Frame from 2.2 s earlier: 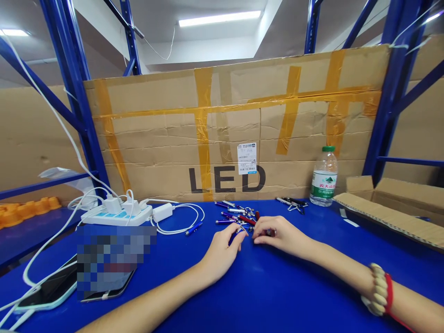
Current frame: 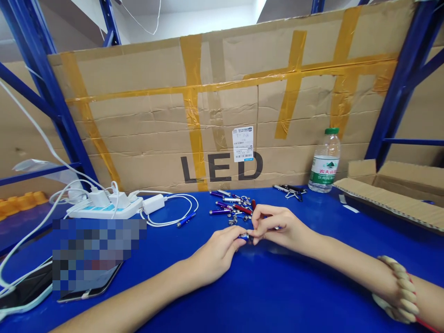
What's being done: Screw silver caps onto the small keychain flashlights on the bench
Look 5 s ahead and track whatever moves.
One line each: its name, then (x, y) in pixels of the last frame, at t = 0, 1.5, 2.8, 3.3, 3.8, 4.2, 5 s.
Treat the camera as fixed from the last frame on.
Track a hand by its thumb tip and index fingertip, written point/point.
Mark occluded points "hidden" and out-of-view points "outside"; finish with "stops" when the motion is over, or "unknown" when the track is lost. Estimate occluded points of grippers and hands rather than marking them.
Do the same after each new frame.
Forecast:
small silver cap: (248, 234) (242, 231) (247, 233) (246, 228) (245, 227) (243, 230) (244, 223)
left hand: (245, 239)/(255, 243) (239, 235)/(247, 236) (241, 236)/(252, 236) (241, 233)/(249, 233) (241, 233)/(247, 232) (239, 234)/(247, 236) (237, 230)/(246, 233)
right hand: (254, 235)/(254, 243) (242, 231)/(245, 235) (245, 236)/(248, 237) (244, 228)/(247, 235) (243, 226)/(247, 233) (243, 231)/(244, 235) (243, 222)/(243, 230)

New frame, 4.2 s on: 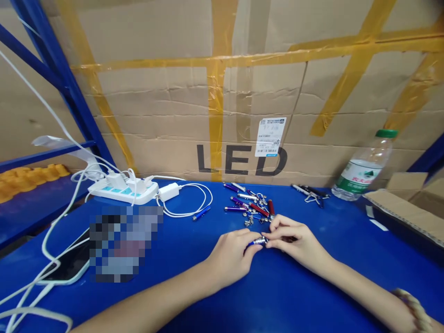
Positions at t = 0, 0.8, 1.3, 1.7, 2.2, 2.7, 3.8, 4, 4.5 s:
blue keychain flashlight: (257, 241) (261, 240) (261, 241) (265, 241) (263, 245) (266, 249) (265, 249) (266, 249) (263, 248)
small silver cap: (266, 240) (269, 236) (270, 236) (273, 238) (273, 244) stops
left hand: (261, 244)/(268, 246) (260, 241)/(268, 244) (259, 240)/(267, 244) (262, 243)/(270, 245) (265, 247)/(270, 245) (265, 248)/(264, 258) (267, 250)/(273, 245) stops
right hand: (268, 244)/(265, 245) (269, 235)/(267, 242) (271, 236)/(265, 237) (274, 244)/(269, 241) (274, 248)/(273, 248) (272, 245)/(275, 255) (269, 245)/(286, 257) (271, 247)/(285, 257) (271, 250)/(272, 243)

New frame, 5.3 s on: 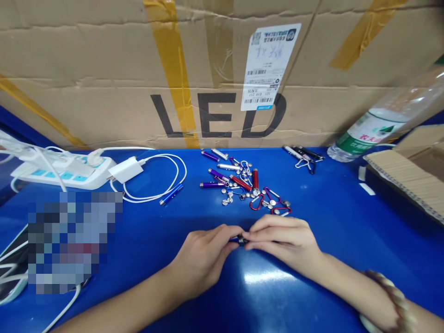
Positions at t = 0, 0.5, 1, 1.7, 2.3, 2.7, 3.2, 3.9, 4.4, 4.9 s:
blue keychain flashlight: (236, 240) (236, 247) (239, 248) (240, 244) (236, 237) (239, 243) (238, 249) (238, 250) (234, 242) (235, 236)
small silver cap: (243, 240) (246, 246) (244, 247) (246, 243) (244, 236) (245, 242) (246, 250) (244, 248) (243, 243) (243, 239)
left hand: (234, 244)/(245, 236) (237, 250)/(242, 246) (235, 246)/(237, 250) (234, 241)/(245, 238) (233, 238)/(244, 231) (234, 242)/(244, 238) (235, 250)/(242, 250) (236, 249)/(236, 249) (238, 248)/(241, 239) (236, 243)/(242, 232)
right hand: (251, 250)/(246, 244) (251, 247)/(252, 257) (240, 249)/(250, 256) (238, 245)/(254, 250) (250, 245)/(246, 232) (253, 242)/(246, 251) (250, 247)/(247, 258) (240, 250)/(253, 254) (242, 250)/(251, 249) (243, 245)/(249, 237)

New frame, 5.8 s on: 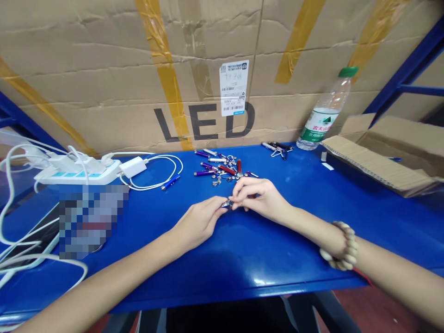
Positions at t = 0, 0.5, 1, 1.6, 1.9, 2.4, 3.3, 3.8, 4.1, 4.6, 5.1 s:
small silver cap: (230, 203) (228, 204) (226, 201) (229, 189) hidden hidden hidden hidden hidden hidden hidden
small silver cap: hidden hidden hidden hidden hidden (227, 185) (228, 196) (231, 188) (229, 197) stops
left hand: (225, 207)/(233, 206) (223, 208)/(230, 204) (222, 206)/(226, 198) (230, 210)/(231, 206) (232, 211)/(233, 208) (232, 211)/(233, 208) (231, 210)/(229, 206) (228, 207)/(226, 206) (225, 205)/(225, 204) (227, 204)/(232, 198) (224, 202)/(229, 194)
right hand: (232, 203)/(234, 209) (224, 209)/(235, 211) (222, 205)/(234, 207) (233, 186)/(231, 185) (225, 189)/(215, 178) (230, 188)/(224, 181) (229, 200)/(226, 197) (235, 191)/(225, 180) (233, 196)/(225, 175) (232, 197)/(229, 176) (230, 199)/(227, 193)

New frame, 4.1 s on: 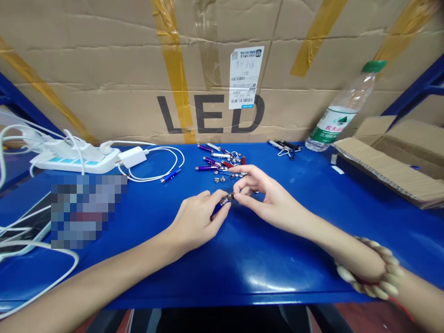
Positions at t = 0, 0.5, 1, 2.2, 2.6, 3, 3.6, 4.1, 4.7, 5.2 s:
blue keychain flashlight: (221, 203) (229, 199) (223, 197) (227, 198) (223, 196) (225, 195) (230, 208) (232, 214) (232, 214) (231, 208)
small silver cap: (232, 195) (236, 195) (234, 194) (233, 196) (231, 194) (233, 194) (236, 206) (237, 212) (238, 213) (237, 208)
left hand: (227, 204)/(227, 203) (230, 202)/(235, 196) (227, 200)/(232, 192) (228, 201)/(234, 196) (226, 199)/(233, 193) (226, 198)/(233, 194) (232, 210)/(237, 213) (232, 216)/(232, 216) (233, 216)/(230, 216) (234, 212)/(231, 209)
right hand: (237, 195)/(229, 171) (236, 196)/(233, 173) (234, 197)/(231, 191) (232, 200)/(231, 193) (233, 200)/(229, 190) (233, 200)/(230, 189) (240, 205)/(239, 214) (239, 214)/(240, 221) (237, 219)/(241, 221) (235, 211)/(240, 212)

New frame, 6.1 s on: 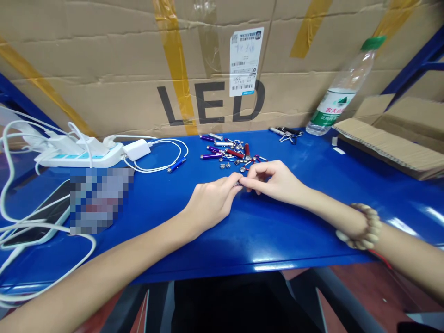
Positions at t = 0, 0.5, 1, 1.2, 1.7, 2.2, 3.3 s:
right hand: (240, 183)/(249, 190) (240, 183)/(245, 183) (243, 181)/(238, 172) (245, 180)/(239, 174) (246, 182)/(241, 179) (245, 181)/(243, 176) (241, 192)/(254, 195)

